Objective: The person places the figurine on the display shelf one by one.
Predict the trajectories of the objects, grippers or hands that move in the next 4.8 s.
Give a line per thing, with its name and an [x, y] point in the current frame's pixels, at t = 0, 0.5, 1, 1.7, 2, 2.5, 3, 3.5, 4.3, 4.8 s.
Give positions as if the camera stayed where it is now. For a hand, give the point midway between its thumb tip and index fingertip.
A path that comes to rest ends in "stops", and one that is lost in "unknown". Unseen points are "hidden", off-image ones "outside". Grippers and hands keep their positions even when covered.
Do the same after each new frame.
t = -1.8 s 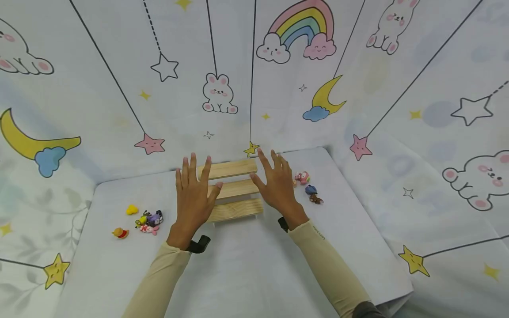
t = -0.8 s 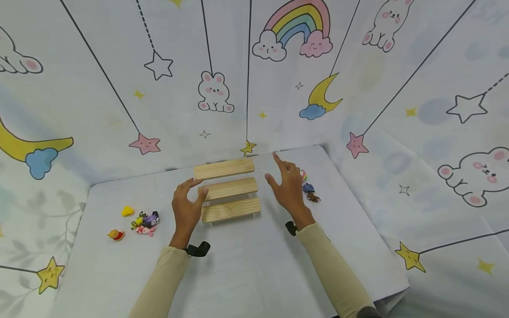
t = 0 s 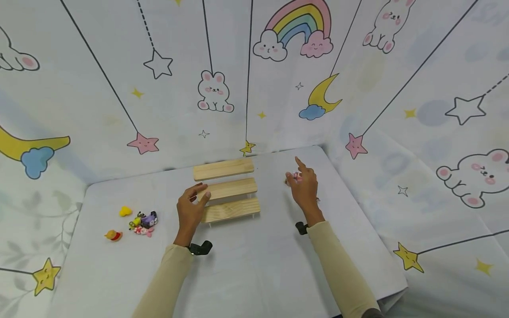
pink figurine with green and white top: [297, 176] [297, 176] [297, 176] [297, 176] [297, 176] [297, 176] [296, 174] [293, 170] [278, 159] [266, 154]
right hand: [293, 166] [302, 169] [305, 169] [303, 172] [303, 174] [303, 174] [300, 172] [295, 168] [282, 157] [271, 152]

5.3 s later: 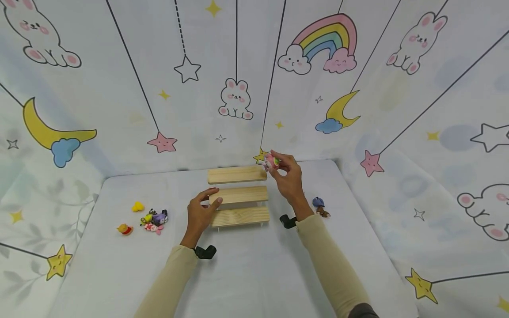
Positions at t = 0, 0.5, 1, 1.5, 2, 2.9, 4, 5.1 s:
pink figurine with green and white top: [270, 163] [259, 163] [254, 165] [252, 169] [251, 169] [254, 167] stops
right hand: [272, 160] [260, 160] [255, 163] [253, 166] [252, 166] [251, 166] [254, 166] [272, 168]

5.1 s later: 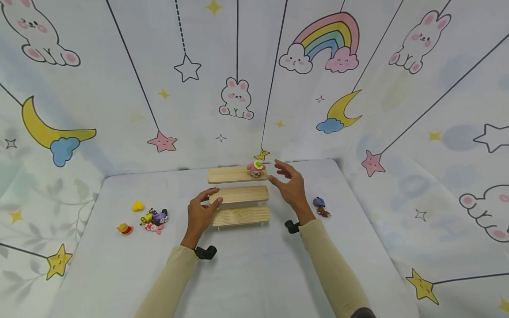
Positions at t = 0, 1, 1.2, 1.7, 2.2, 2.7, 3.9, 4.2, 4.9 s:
right hand: [273, 168] [293, 175] [297, 177] [302, 182] [304, 184] [303, 186] [300, 191] [299, 190] [294, 185]

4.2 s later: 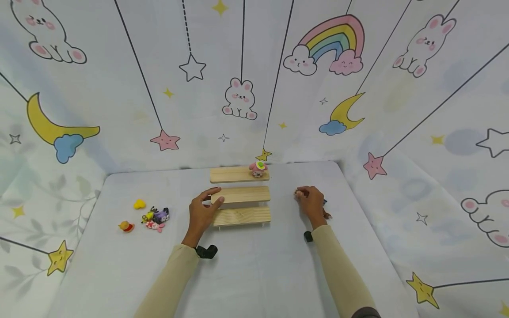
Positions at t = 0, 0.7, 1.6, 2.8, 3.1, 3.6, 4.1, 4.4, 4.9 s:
small tan figurine: [299, 194] [295, 189] [293, 186] [282, 187] [275, 188] [266, 190] [263, 192] stops
right hand: [300, 191] [295, 186] [292, 181] [281, 184] [275, 187] [267, 189] [263, 190] stops

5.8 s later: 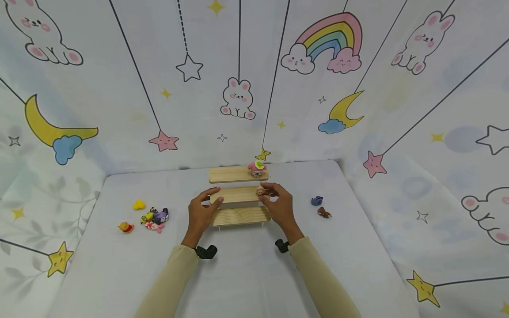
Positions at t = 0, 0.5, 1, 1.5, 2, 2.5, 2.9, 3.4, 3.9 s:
right hand: [261, 190] [271, 191] [283, 191] [296, 194] [308, 196] [315, 197] [319, 197] stops

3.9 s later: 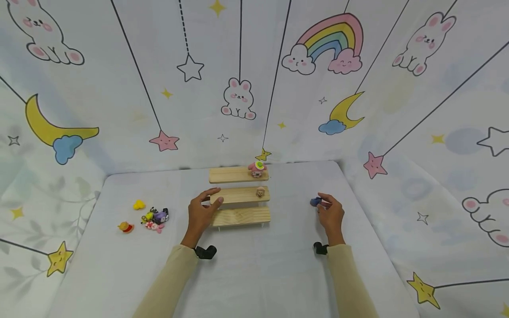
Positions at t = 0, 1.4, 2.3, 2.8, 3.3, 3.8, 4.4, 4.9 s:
blue figurine: [316, 201] [307, 202] [306, 202] [306, 203] [306, 203] [303, 197] [301, 195] [297, 197]
right hand: [321, 200] [312, 203] [306, 203] [306, 204] [305, 203] [303, 198] [301, 195] [297, 198]

